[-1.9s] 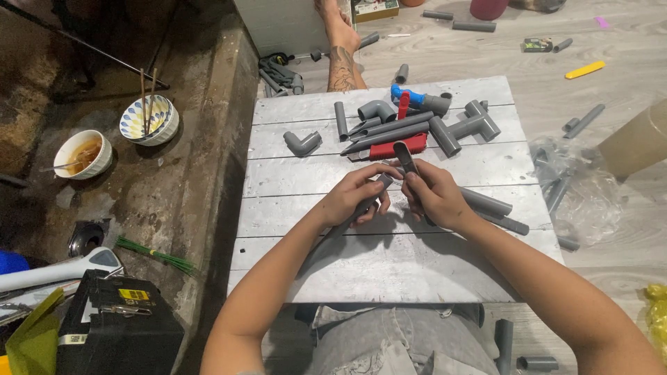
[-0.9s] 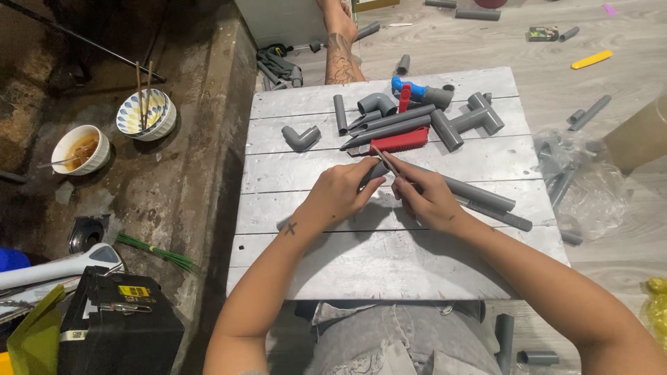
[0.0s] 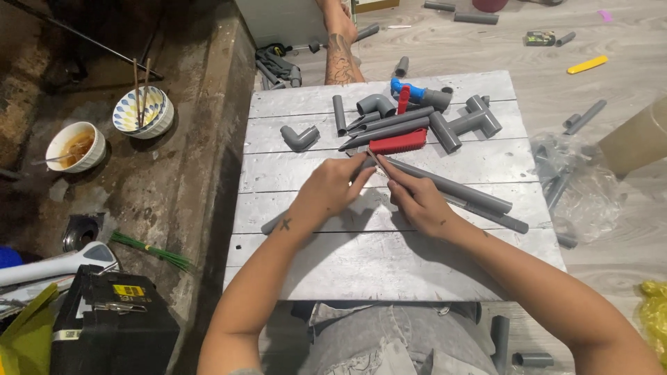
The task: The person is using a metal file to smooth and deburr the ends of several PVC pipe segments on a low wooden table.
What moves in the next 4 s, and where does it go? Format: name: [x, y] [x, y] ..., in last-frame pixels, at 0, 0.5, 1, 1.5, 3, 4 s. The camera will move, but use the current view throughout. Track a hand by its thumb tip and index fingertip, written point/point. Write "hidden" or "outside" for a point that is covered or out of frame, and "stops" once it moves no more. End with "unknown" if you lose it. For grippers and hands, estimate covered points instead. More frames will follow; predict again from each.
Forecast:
gray PVC pipe segment: [318, 195] [315, 197] [299, 241] [306, 257] [327, 225] [328, 226]
flat dark file: [394, 181] [402, 189] [417, 194] [447, 191] [419, 231] [398, 232]
left hand: [375, 174]/[369, 166] [367, 170]/[360, 160] [364, 232]/[364, 217] [361, 244]/[364, 226] [385, 219]/[382, 204] [385, 215]/[381, 208]
right hand: [394, 182]/[379, 156] [401, 173]/[380, 153] [418, 180]/[394, 158] [451, 185]/[444, 163] [429, 254]/[417, 221] [399, 251]/[390, 213]

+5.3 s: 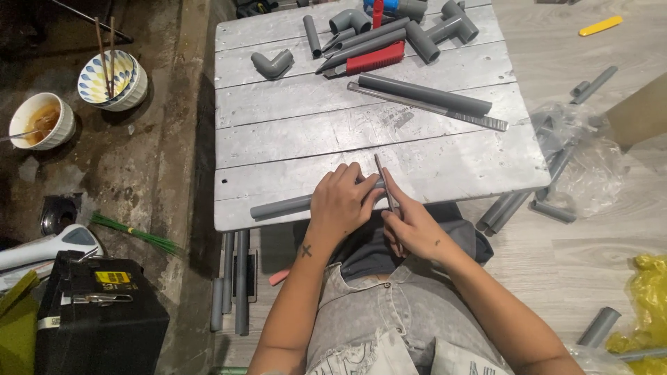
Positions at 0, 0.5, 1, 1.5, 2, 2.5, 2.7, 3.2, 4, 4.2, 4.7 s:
flat dark file: [389, 200] [393, 204] [392, 199] [396, 210] [398, 216] [391, 201] [392, 207] [395, 207] [392, 201] [397, 213] [393, 201]
right hand: [388, 217]/[381, 173] [391, 224]/[383, 179] [393, 218]/[383, 176] [398, 235]/[386, 185] [399, 241]/[386, 185] [394, 230]/[386, 174] [393, 233]/[385, 175] [396, 234]/[384, 178] [395, 230]/[384, 175] [398, 238]/[387, 182] [396, 228]/[383, 170]

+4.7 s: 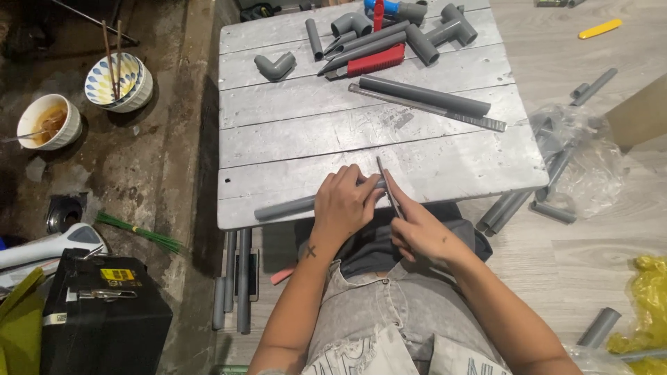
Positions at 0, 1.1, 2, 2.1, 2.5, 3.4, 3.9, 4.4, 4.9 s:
flat dark file: [393, 202] [421, 215] [421, 210] [426, 202] [469, 204] [423, 205] [393, 192] stops
right hand: [396, 229]/[384, 172] [427, 230]/[410, 197] [429, 215]/[417, 192] [432, 208]/[421, 188] [453, 204]/[471, 202] [437, 218]/[430, 201] [398, 210]/[393, 183] [392, 208]/[387, 179] [390, 209]/[385, 177]

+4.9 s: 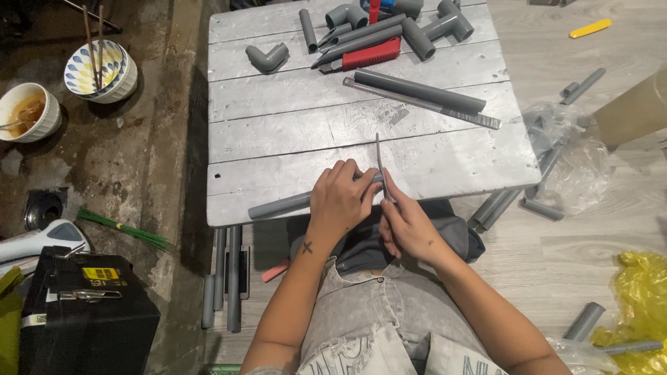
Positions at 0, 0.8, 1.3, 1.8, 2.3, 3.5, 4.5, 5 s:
flat dark file: [385, 184] [383, 190] [402, 207] [402, 216] [393, 212] [392, 206] [392, 198] [393, 208]
right hand: [385, 204]/[380, 172] [385, 211]/[384, 181] [412, 220]/[400, 191] [401, 227]/[391, 177] [392, 222]/[383, 175] [390, 213]/[382, 169] [390, 204]/[381, 163] [388, 212]/[383, 169]

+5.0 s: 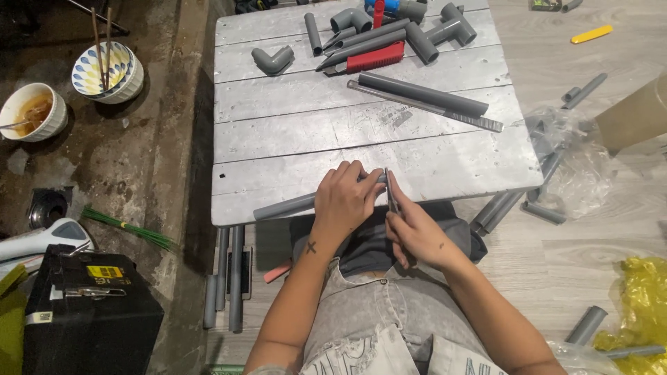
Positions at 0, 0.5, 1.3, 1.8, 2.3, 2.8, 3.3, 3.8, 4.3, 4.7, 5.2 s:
gray PVC pipe segment: [320, 199] [321, 198] [328, 220] [365, 225] [366, 252] [363, 251] [356, 233] [339, 222] [476, 223] [435, 132] [420, 141]
flat dark file: [396, 211] [398, 206] [439, 195] [437, 203] [437, 190] [425, 199] [421, 197] [378, 166] [373, 168] [384, 181] [391, 191]
left hand: [382, 182]/[380, 174] [383, 183]/[380, 174] [384, 187]/[385, 174] [391, 203]/[395, 175] [395, 211]/[396, 181] [398, 211]/[403, 205] [388, 208]/[391, 199] [314, 166]/[305, 140] [377, 174]/[375, 152] [401, 201]/[374, 153] [415, 206]/[384, 153]
right hand: [391, 215]/[386, 172] [394, 212]/[384, 168] [439, 204]/[425, 164] [437, 208]/[416, 173] [445, 216]/[411, 172] [435, 219]/[392, 175] [430, 216]/[388, 173] [392, 185]/[392, 139] [422, 210]/[417, 190] [399, 152]/[402, 165] [386, 134]/[393, 181]

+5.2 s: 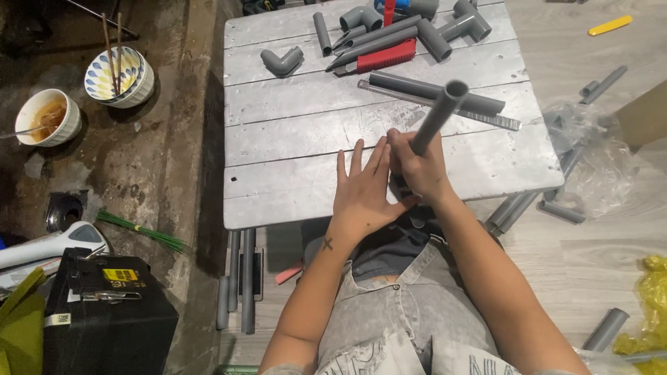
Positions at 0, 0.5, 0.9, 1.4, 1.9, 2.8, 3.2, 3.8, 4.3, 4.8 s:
gray PVC pipe segment: [427, 133] [415, 134] [412, 127] [414, 122] [472, 143] [439, 146] [436, 150] [430, 145] [439, 148] [417, 135]
flat dark file: [399, 185] [395, 183] [395, 176] [397, 178] [400, 172] [393, 157] stops
left hand: [423, 200]/[391, 147] [418, 199]/[391, 144] [423, 194]/[391, 140] [425, 201]/[392, 141] [407, 186]/[393, 144] [397, 162]/[392, 134] [398, 163]/[393, 135] [396, 164]/[393, 135] [399, 163]/[395, 135] [394, 165]/[393, 136]
right hand: [392, 127]/[400, 175] [387, 120]/[392, 168] [386, 115]/[393, 161] [389, 114]/[396, 159] [427, 135]/[433, 184] [405, 133]/[412, 183] [404, 136]/[410, 185] [399, 137]/[408, 183] [402, 139]/[412, 186] [390, 132]/[402, 176]

